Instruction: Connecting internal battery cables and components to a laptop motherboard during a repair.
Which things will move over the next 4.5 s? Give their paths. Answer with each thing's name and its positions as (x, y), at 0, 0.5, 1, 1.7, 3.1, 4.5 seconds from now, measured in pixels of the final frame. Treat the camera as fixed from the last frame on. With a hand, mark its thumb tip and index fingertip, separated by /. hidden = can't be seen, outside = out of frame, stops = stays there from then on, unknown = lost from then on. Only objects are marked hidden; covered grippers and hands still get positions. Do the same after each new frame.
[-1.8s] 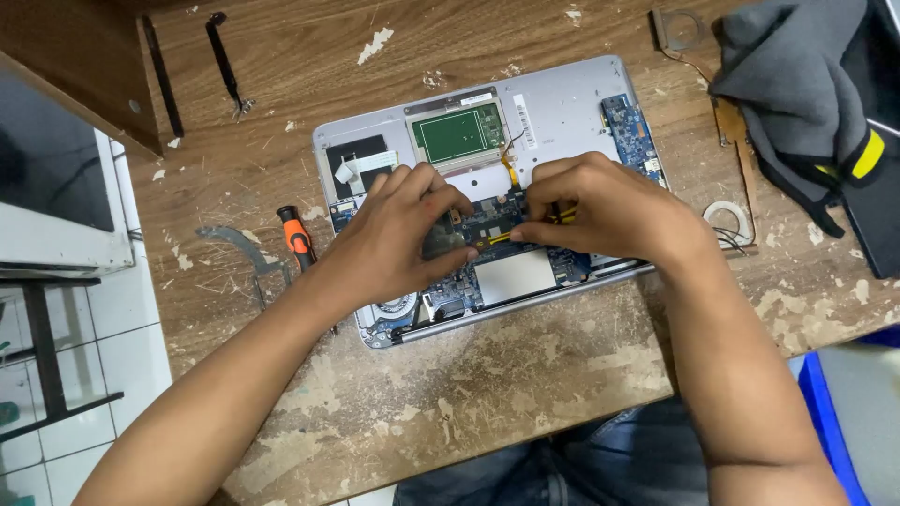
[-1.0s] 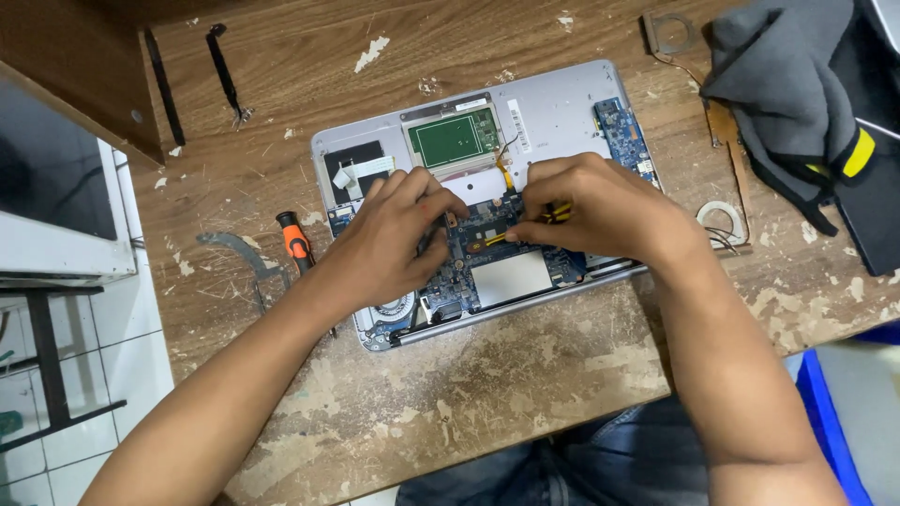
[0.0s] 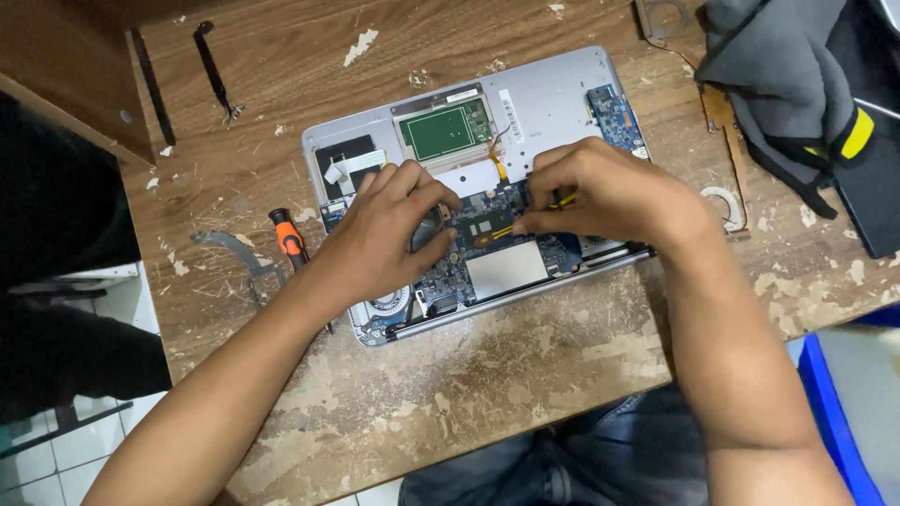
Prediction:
small yellow-handled brush: (526, 221) (543, 215) (536, 206) (505, 212) (531, 215) (506, 221)
right hand: (525, 231)/(544, 227) (542, 223)/(567, 219) (539, 211)/(557, 210) (506, 218)/(524, 215) (534, 219)/(556, 215) (504, 226)/(525, 222)

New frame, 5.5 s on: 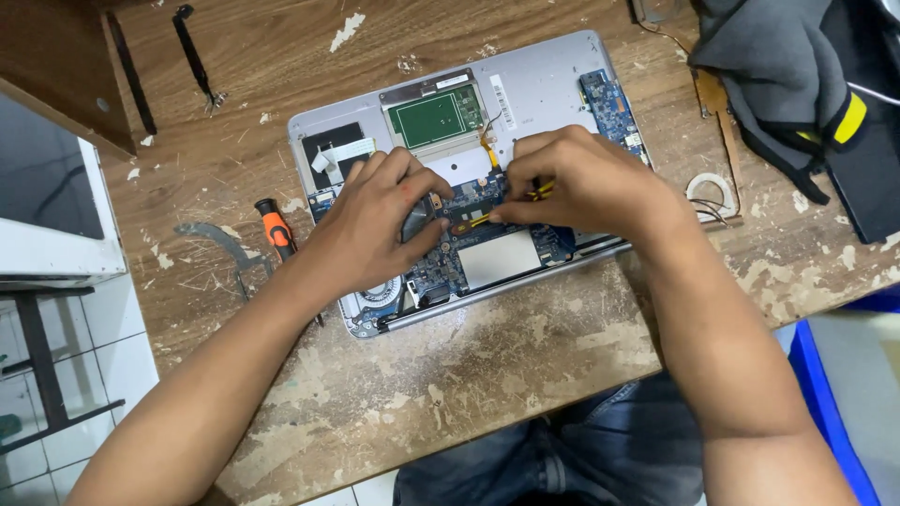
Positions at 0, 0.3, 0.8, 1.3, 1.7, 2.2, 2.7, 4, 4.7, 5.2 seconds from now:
small yellow-handled brush: (501, 212) (530, 205) (494, 205) (490, 201) (524, 188) (533, 190) (528, 195) (512, 197) (494, 195) (500, 197)
left hand: (441, 227)/(446, 202) (439, 225)/(445, 202) (436, 220)/(445, 202) (430, 214)/(444, 203) (428, 214)/(444, 201) (437, 216)/(446, 200) (431, 206)/(448, 199) (436, 223)/(451, 226) stops
right hand: (502, 217)/(523, 210) (533, 207)/(557, 205) (497, 211)/(513, 205) (490, 203)/(508, 198) (521, 193)/(542, 189) (531, 196)/(551, 197) (526, 202)/(551, 205) (498, 207)/(533, 190) (474, 167)/(521, 172) (480, 173)/(519, 173)

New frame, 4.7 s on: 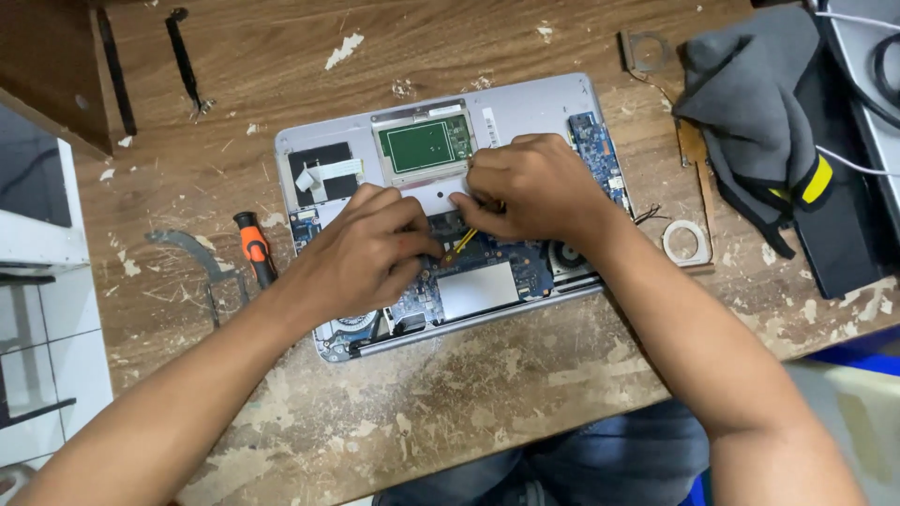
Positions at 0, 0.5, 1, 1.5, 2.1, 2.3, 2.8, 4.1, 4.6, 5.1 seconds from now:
left hand: (414, 250)/(428, 261) (415, 247)/(433, 261) (410, 245)/(433, 259) (408, 247)/(433, 256) (408, 249)/(433, 256) (408, 249)/(433, 256) (409, 249)/(434, 254) (409, 245)/(440, 242) (408, 245)/(439, 244) (407, 245)/(436, 248)
right hand: (458, 198)/(504, 207) (463, 204)/(502, 208) (465, 213)/(504, 215) (465, 210)/(504, 211) (461, 219)/(500, 217) (463, 210)/(504, 211) (455, 217)/(493, 221) (459, 200)/(501, 205) (486, 187)/(518, 206) (488, 200)/(511, 220)

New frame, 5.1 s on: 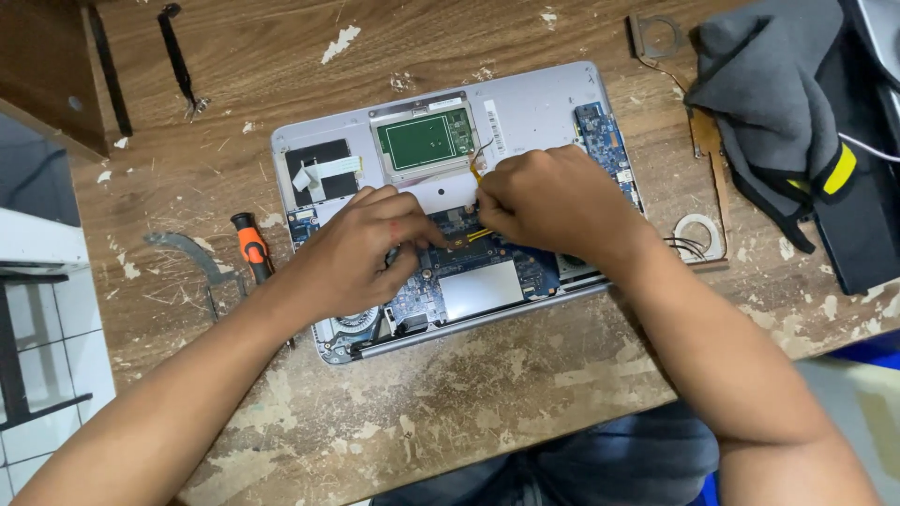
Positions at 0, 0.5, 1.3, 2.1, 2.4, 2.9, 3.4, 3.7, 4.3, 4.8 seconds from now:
small yellow-handled brush: (491, 229) (484, 237) (486, 236) (486, 232) (488, 238) (486, 220) (469, 229) (471, 220) (487, 220) (506, 213)
left hand: (408, 243)/(438, 246) (410, 244)/(440, 242) (409, 246)/(439, 244) (408, 249)/(438, 247) (408, 248)/(435, 248) (409, 248)/(437, 249) (404, 246)/(425, 246) (406, 249)/(425, 246) (403, 245)/(421, 250) (406, 246)/(418, 259)
right hand: (491, 196)/(515, 216) (482, 204)/(497, 220) (481, 201)/(502, 218) (473, 191)/(505, 215) (475, 196)/(506, 219) (483, 175)/(513, 203) (468, 188)/(494, 214) (471, 174)/(497, 208) (487, 179)/(518, 202) (512, 170)/(540, 189)

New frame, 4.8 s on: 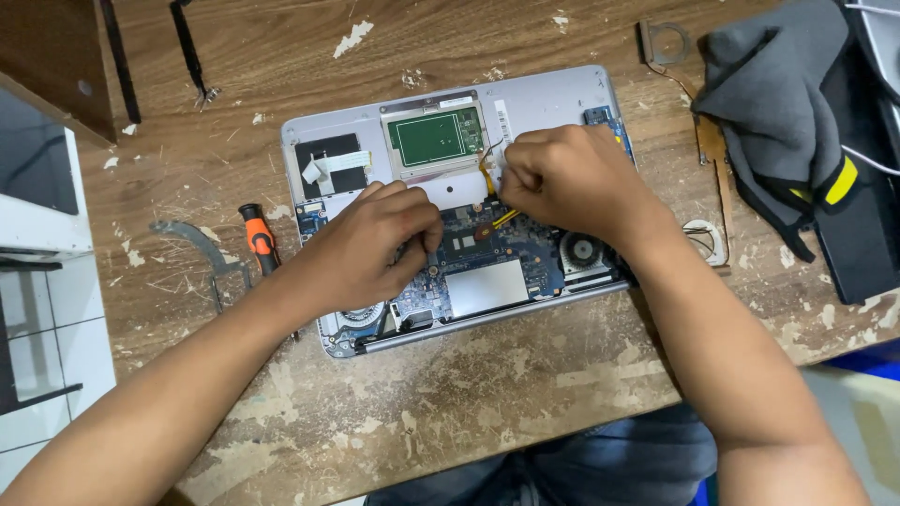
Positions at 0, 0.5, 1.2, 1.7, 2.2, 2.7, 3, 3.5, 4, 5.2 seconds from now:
small yellow-handled brush: (515, 212) (514, 206) (513, 210) (500, 217) (484, 220) (478, 234) (482, 219) (474, 233) (482, 237) (498, 230)
right hand: (522, 170)/(551, 190) (523, 159)/(551, 184) (520, 167)/(550, 188) (502, 176)/(533, 198) (484, 177)/(508, 208) (476, 194)/(497, 217) (488, 179)/(503, 202) (473, 200)/(488, 215) (479, 201)/(492, 216) (494, 195)/(520, 217)

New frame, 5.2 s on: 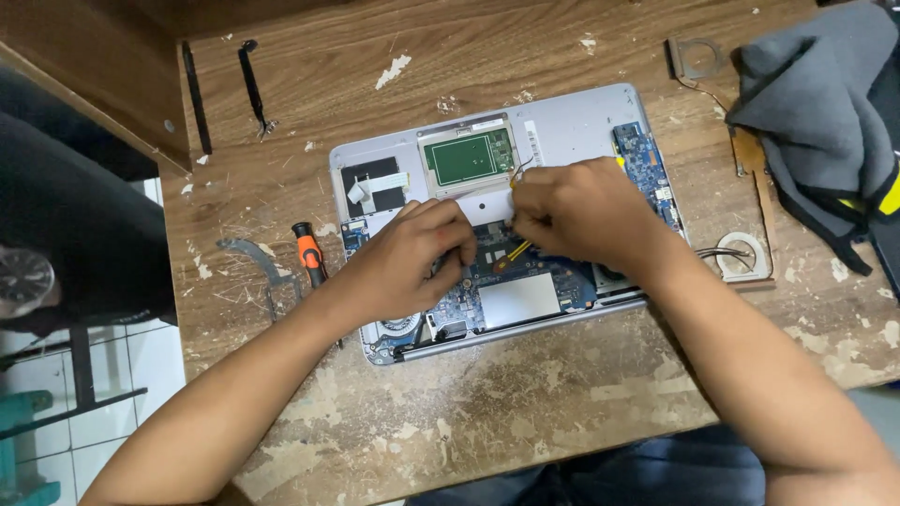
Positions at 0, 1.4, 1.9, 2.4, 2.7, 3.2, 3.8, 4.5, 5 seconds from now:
small yellow-handled brush: (529, 243) (536, 239) (523, 245) (523, 236) (521, 242) (538, 239) (539, 230) (523, 235) (510, 245)
right hand: (524, 209)/(550, 230) (531, 203)/(558, 223) (519, 206)/(543, 229) (523, 205)/(544, 227) (517, 206)/(536, 231) (536, 202)/(560, 225) (538, 191)/(567, 216) (520, 194)/(546, 223) (507, 205)/(531, 228)

